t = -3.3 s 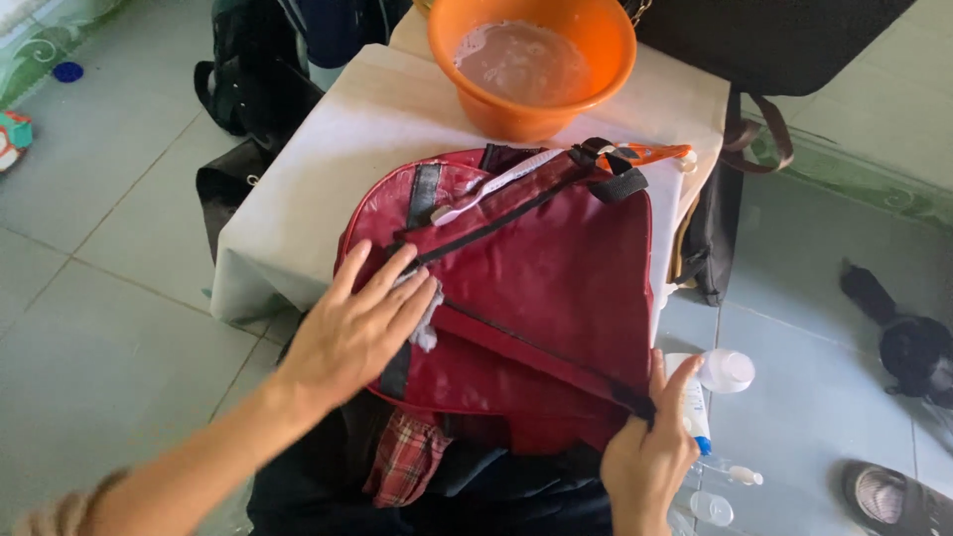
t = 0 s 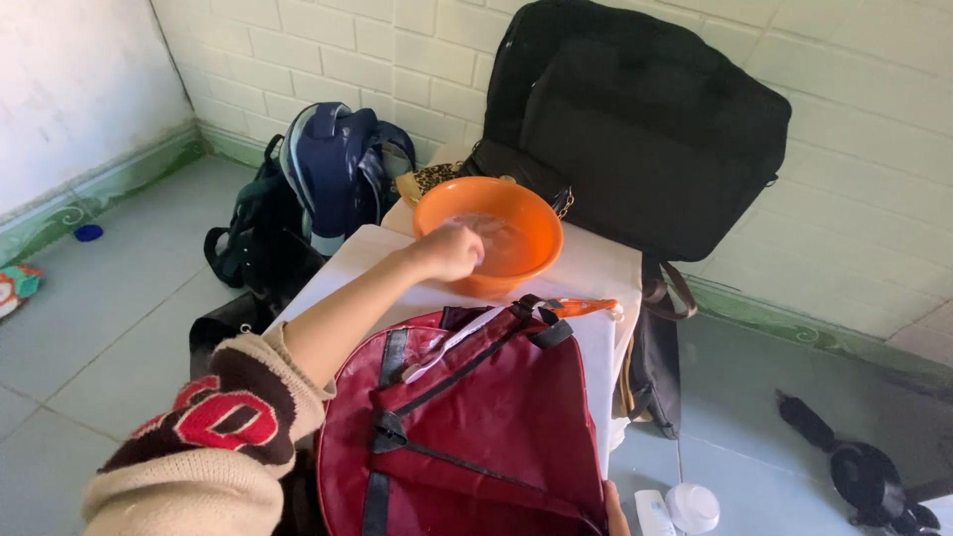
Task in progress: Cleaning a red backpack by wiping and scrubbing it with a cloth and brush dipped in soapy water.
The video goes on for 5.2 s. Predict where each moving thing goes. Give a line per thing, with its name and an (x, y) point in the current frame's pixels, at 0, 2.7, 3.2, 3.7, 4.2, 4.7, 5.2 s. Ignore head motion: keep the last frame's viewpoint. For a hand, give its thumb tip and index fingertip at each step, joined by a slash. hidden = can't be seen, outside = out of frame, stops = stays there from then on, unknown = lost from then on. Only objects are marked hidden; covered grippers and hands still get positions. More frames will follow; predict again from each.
small grey cloth: (474, 238) (487, 231) (480, 228) (480, 237) (443, 488) (538, 494) (555, 501)
left hand: (476, 251)/(483, 259) (491, 228)/(473, 243) (489, 215)/(473, 236) (497, 220)/(478, 242) (448, 518)/(458, 495) outside/(559, 520) outside/(572, 520)

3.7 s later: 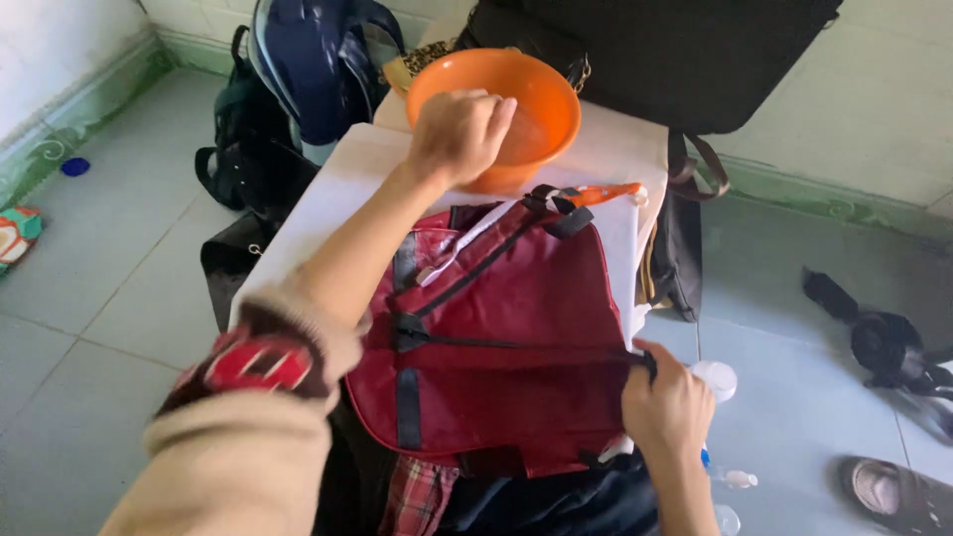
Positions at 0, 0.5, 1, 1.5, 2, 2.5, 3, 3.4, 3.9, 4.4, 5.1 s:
small grey cloth: (488, 125) (472, 400) (570, 400) (588, 406) (502, 369) (467, 342) (494, 370) (479, 308) (469, 362) (464, 340) (490, 362)
left hand: (507, 101)/(487, 133) (480, 427)/(487, 407) (575, 451)/(594, 423) (589, 453)/(608, 424) (527, 405)/(512, 347) (483, 373)/(490, 345) (491, 402)/(506, 365) (482, 340)/(491, 307) (499, 405)/(469, 345) (499, 365)/(467, 337) (546, 440)/(495, 352)
right hand: (646, 375)/(637, 348) (609, 335)/(623, 298) (611, 326)/(616, 292) (613, 325)/(615, 288) (613, 319)/(618, 291) (617, 326)/(624, 293) (620, 326)/(626, 296) (619, 325)/(632, 300) (634, 329)/(635, 298) (633, 326)/(632, 297) (614, 299)/(624, 277)

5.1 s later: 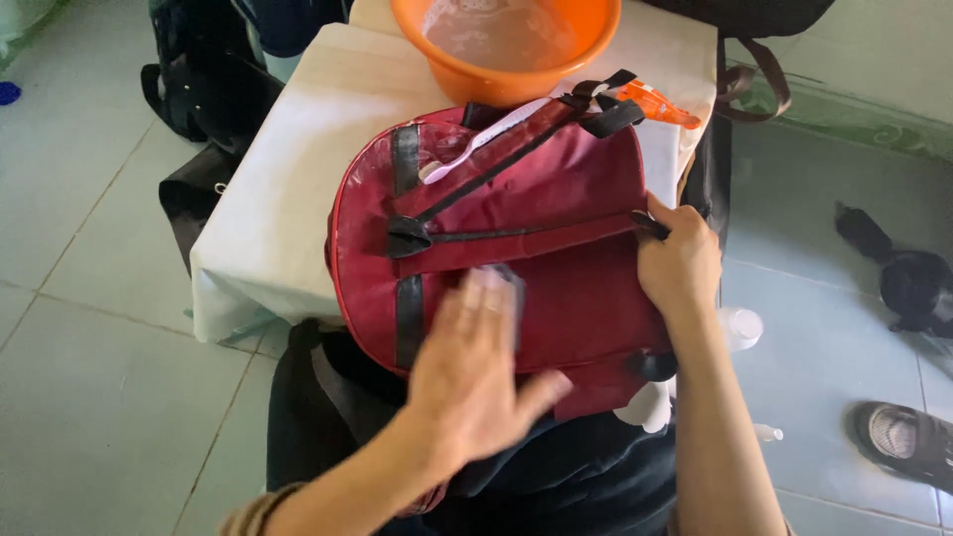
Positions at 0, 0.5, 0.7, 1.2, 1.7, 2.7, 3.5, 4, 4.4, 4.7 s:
red backpack: (494, 250) (495, 254) (497, 251) (504, 245) (492, 249) (508, 260) (490, 259) (488, 261) (492, 273) (492, 273)
small grey cloth: (499, 295) (544, 298) (517, 298) (503, 275) (567, 306) (519, 207) (571, 269) (526, 234) (490, 309) (493, 305)
left hand: (562, 379)/(504, 284) (577, 341)/(546, 283) (543, 351)/(511, 291) (544, 319)/(515, 281) (589, 345)/(553, 296) (559, 242)/(524, 205) (592, 319)/(576, 261) (568, 279)/(549, 222) (446, 457)/(447, 398) (370, 463)/(382, 449)
right hand: (636, 224)/(648, 200) (638, 223)/(645, 202) (643, 225)/(648, 203) (651, 223)/(656, 204) (639, 212)/(647, 195) (523, 505)/(527, 488) (642, 290)/(649, 258) (648, 285)/(654, 255) (643, 285)/(652, 248) (482, 344)/(501, 271)

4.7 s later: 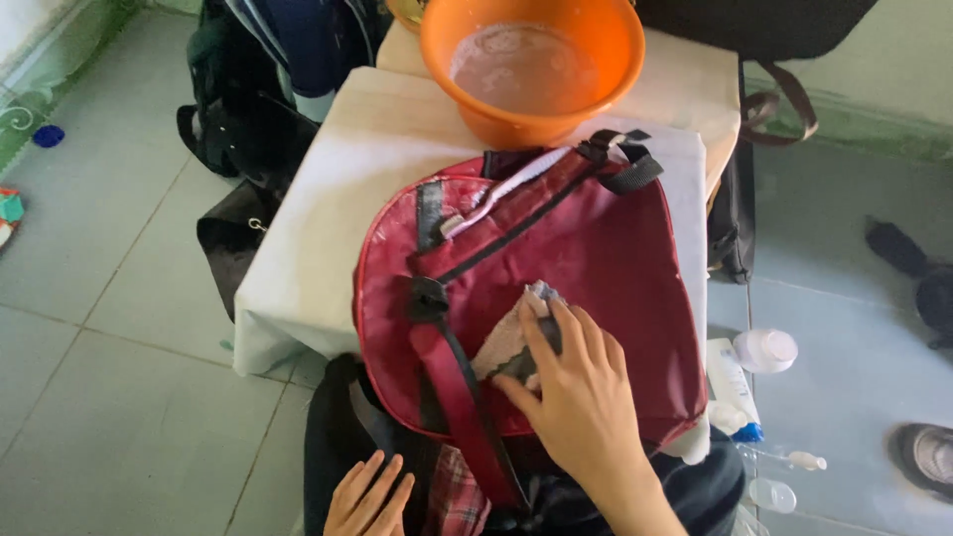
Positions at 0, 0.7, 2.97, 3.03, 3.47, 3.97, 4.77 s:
small grey cloth: (521, 337) (575, 239) hidden hidden hidden (632, 231) (598, 185)
pink and white toothbrush: (505, 189) (505, 189) (568, 74) (569, 92) (650, 104) (627, 192) (358, 207)
left hand: (403, 495)/(414, 481) (384, 454)/(397, 429) unknown
right hand: (512, 382)/(530, 310) (550, 205)/(547, 185) (570, 71)/(599, 94) (566, 96)/(599, 126) (628, 128)/(669, 174) (601, 224)/(611, 165) (588, 156)/(555, 162)

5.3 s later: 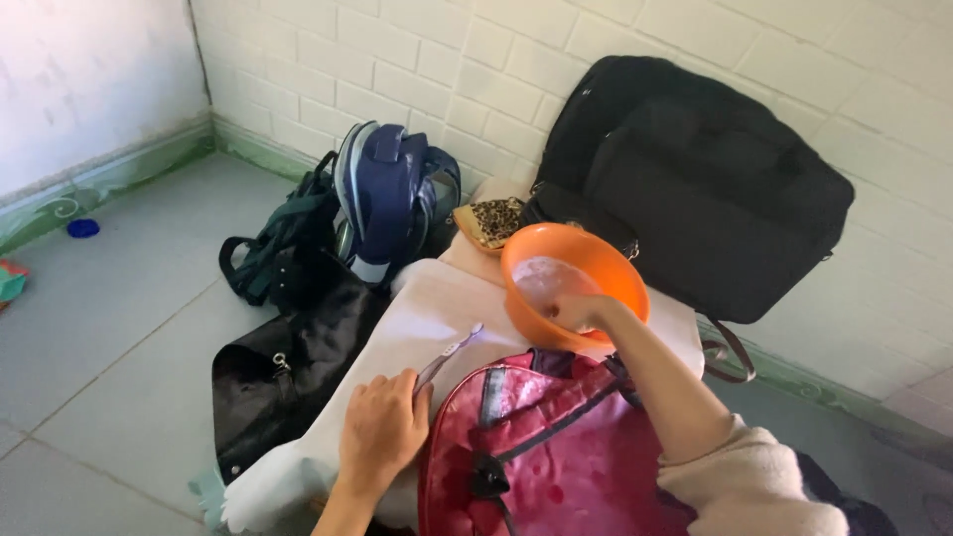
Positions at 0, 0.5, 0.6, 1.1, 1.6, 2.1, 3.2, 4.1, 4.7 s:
small grey cloth: (554, 310) (567, 312) (565, 307) (565, 311) (570, 299) (565, 285) (579, 272) (577, 321) (461, 392)
left hand: (424, 389)/(412, 397) (426, 394)/(414, 395) (427, 393)/(414, 394) (430, 394)/(416, 397) (433, 393)/(416, 400) (437, 394)/(419, 401) (437, 389)/(419, 403) (439, 390)/(423, 393) (444, 392)/(430, 388)
right hand: (557, 321)/(552, 325) (574, 321)/(571, 337) (562, 312)/(568, 323) (567, 317)/(563, 328) (565, 301)/(575, 315) (565, 285)/(567, 289) (577, 267)/(581, 268) (572, 329)/(562, 304) (468, 397)/(462, 396)

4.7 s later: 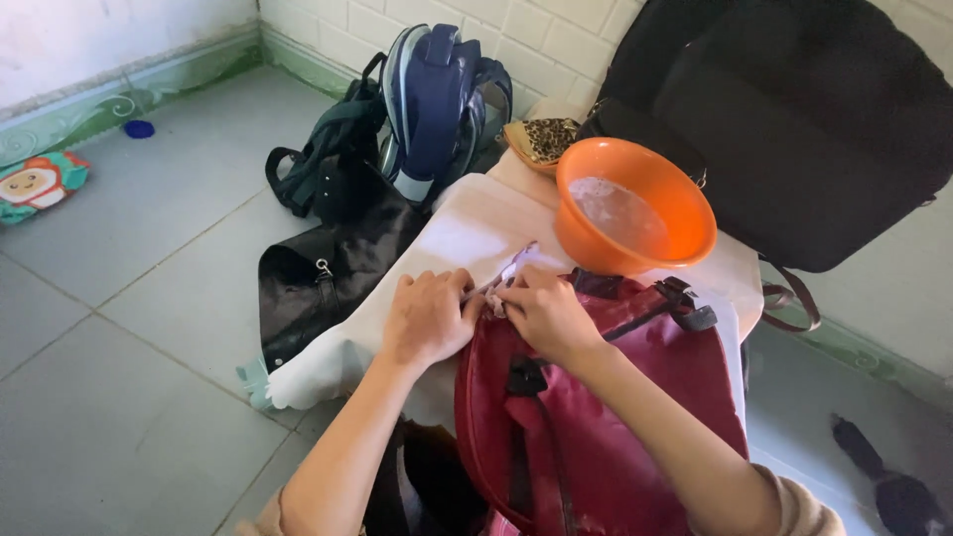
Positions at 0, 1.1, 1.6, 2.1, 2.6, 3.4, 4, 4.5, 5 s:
small grey cloth: (499, 299) (479, 315) (465, 339) (481, 358) (479, 405) (497, 407) (628, 344) (594, 359) (630, 460)
left hand: (481, 297)/(468, 294) (501, 433)/(473, 344) (466, 436)/(454, 384) (470, 450)/(447, 391) (469, 446)/(442, 392) (469, 445)/(449, 391) (547, 447)/(552, 393) (543, 457)/(550, 403) (571, 449)/(570, 384)
right hand: (506, 304)/(499, 303) (484, 320)/(475, 312) (477, 352)/(468, 349) (492, 362)/(486, 365) (475, 405)/(490, 410) (522, 415)/(519, 387) (640, 337)/(637, 305) (600, 359)/(596, 343) (651, 446)/(638, 431)

